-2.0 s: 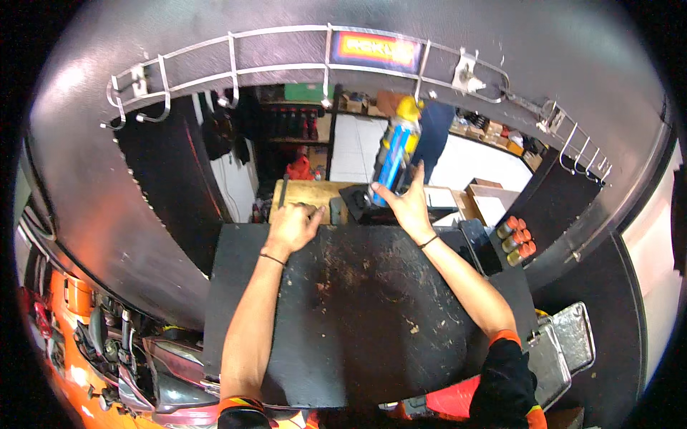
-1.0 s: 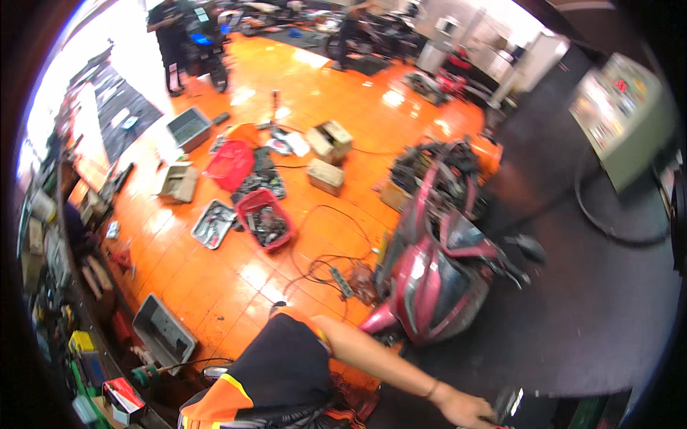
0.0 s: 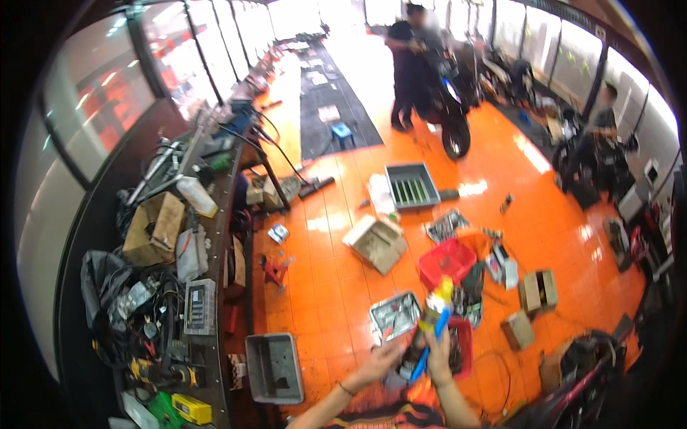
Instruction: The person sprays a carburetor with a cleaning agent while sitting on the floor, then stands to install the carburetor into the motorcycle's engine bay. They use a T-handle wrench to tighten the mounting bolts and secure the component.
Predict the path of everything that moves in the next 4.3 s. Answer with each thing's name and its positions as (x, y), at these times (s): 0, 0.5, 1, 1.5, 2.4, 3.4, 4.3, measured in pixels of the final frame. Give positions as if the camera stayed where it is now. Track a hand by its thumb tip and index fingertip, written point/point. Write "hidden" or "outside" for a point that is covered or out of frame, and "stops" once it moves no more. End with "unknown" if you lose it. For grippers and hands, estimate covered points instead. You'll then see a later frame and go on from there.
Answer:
spray can with yellow cap: (427, 327) (342, 170) (341, 127) (329, 90) (318, 57) (336, 35) (355, 27)
left hand: (403, 344)/(409, 350) (282, 217)/(289, 225) (293, 121)/(297, 122) (312, 94)/(314, 96) (301, 64)/(301, 66) (331, 33)/(332, 34) (353, 26)/(354, 27)
right hand: (427, 332)/(436, 312) (354, 155)/(338, 162) (345, 119)/(342, 127) (327, 90)/(327, 92) (316, 57)/(315, 57) (333, 36)/(335, 34) (354, 28)/(355, 27)

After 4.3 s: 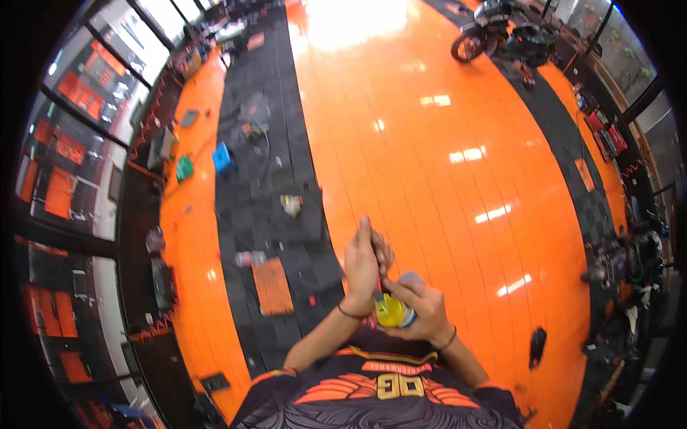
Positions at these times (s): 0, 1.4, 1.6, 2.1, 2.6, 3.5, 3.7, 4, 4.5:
spray can with yellow cap: (394, 310) outside outside outside outside outside outside outside outside
left hand: (360, 216)/(375, 245) outside outside outside outside outside outside outside outside
right hand: (379, 324)/(388, 281) outside outside outside outside outside outside outside outside

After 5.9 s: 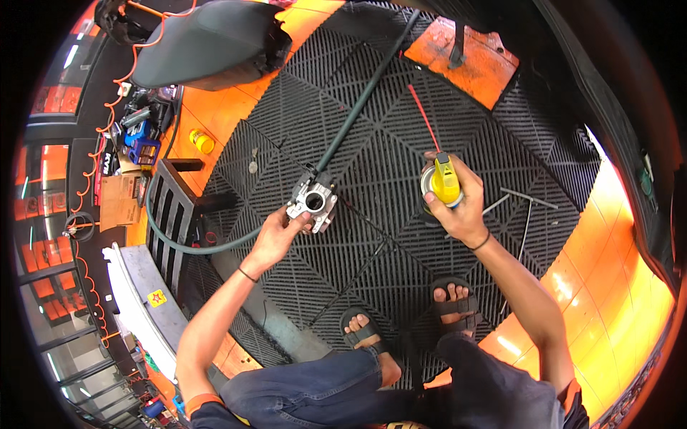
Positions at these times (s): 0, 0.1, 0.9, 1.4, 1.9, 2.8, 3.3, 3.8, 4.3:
spray can with yellow cap: (442, 188) (438, 212) (371, 310) (377, 309) (379, 292) (393, 295) (379, 315) stops
metal carburetor: (312, 202) (318, 208) (291, 247) (298, 248) (301, 250) (303, 249) (294, 249) (295, 252) (301, 256)
left hand: (307, 213)/(306, 214) (315, 220)/(311, 221) (299, 260)/(279, 258) (308, 262)/(287, 257) (310, 265)/(288, 259) (304, 261)/(288, 263) (304, 267)/(281, 263) (304, 269)/(284, 263) (302, 268)/(283, 269)
right hand: (427, 194)/(430, 159) (420, 226)/(420, 193) (355, 324)/(353, 301) (358, 325)/(359, 299) (368, 302)/(366, 266) (374, 307)/(374, 278) (356, 323)/(356, 304) (354, 324)/(355, 306) (354, 329)/(354, 307)

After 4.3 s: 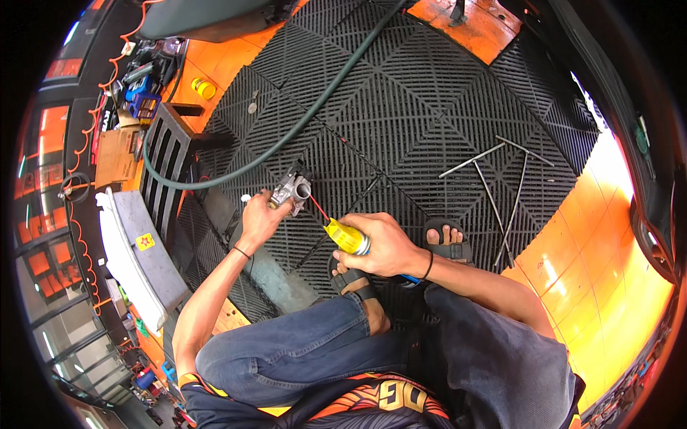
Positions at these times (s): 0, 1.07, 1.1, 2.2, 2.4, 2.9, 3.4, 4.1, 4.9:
spray can with yellow cap: (363, 246) (361, 248) (361, 248) (362, 248) (362, 249) (363, 246) (362, 251) (359, 257) (373, 191)
left hand: (291, 202)/(272, 205) (276, 203)/(278, 204) (276, 203)/(278, 204) (285, 203)/(271, 200) (286, 201)/(273, 202) (286, 202)/(270, 199) (281, 195)/(272, 206) (273, 194)/(280, 198) (282, 203)/(270, 208)
right hand: (339, 255)/(341, 233) (335, 260)/(333, 233) (335, 260)/(333, 233) (338, 257)/(335, 237) (337, 256)/(335, 236) (338, 253)/(339, 235) (338, 262)/(337, 237) (340, 268)/(335, 240) (353, 201)/(367, 167)

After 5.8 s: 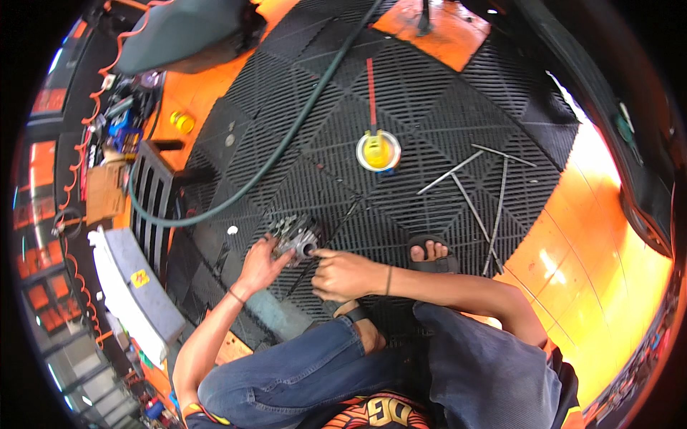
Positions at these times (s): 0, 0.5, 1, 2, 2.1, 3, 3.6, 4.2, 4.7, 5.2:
metal carburetor: (296, 239) (308, 251) (309, 251) (303, 250) stops
left hand: (291, 253)/(276, 249) (306, 266)/(292, 256) (305, 268)/(288, 259) (296, 266)/(284, 258) stops
right hand: (318, 294)/(326, 286) (317, 309)/(324, 298) (319, 314)/(328, 299) (330, 306)/(325, 298) (329, 309)/(324, 300) (306, 301)/(311, 296) (321, 301)/(316, 294) (310, 308)/(312, 299) (321, 306)/(317, 299) (319, 301)/(317, 296)

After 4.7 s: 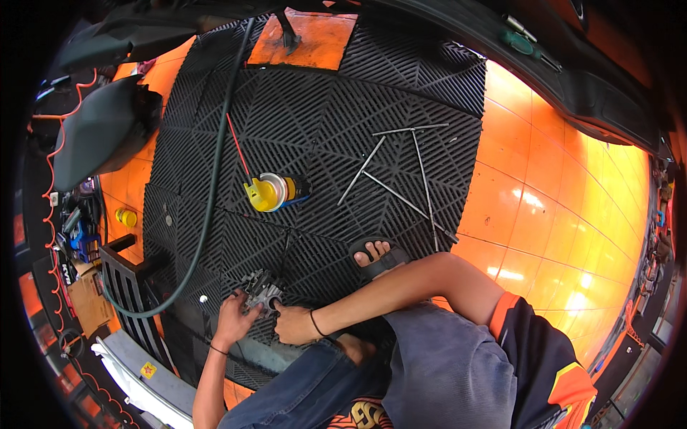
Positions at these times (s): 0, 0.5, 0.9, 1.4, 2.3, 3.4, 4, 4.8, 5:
spray can with yellow cap: (276, 192) (276, 192) (276, 192) (276, 192) (276, 192) (276, 192) (276, 192) (275, 203) (280, 284)
metal carburetor: (262, 292) (261, 293) (261, 291) (257, 290) (261, 287) (261, 295) (260, 285) (226, 298) (228, 292)
left hand: (260, 308)/(247, 305) (262, 310)/(248, 306) (263, 311)/(249, 304) (265, 303)/(254, 302) (266, 300)/(257, 308) (264, 303)/(253, 305) (258, 296)/(251, 303) (221, 310)/(228, 307) (225, 304)/(226, 308)
right hand: (300, 336)/(294, 331) (296, 333)/(293, 329) (271, 341)/(275, 337) (256, 265)/(252, 286) (262, 254)/(257, 273) (249, 277)/(258, 296) (271, 225)/(268, 248) (263, 228)/(254, 187) (272, 307)/(252, 274)

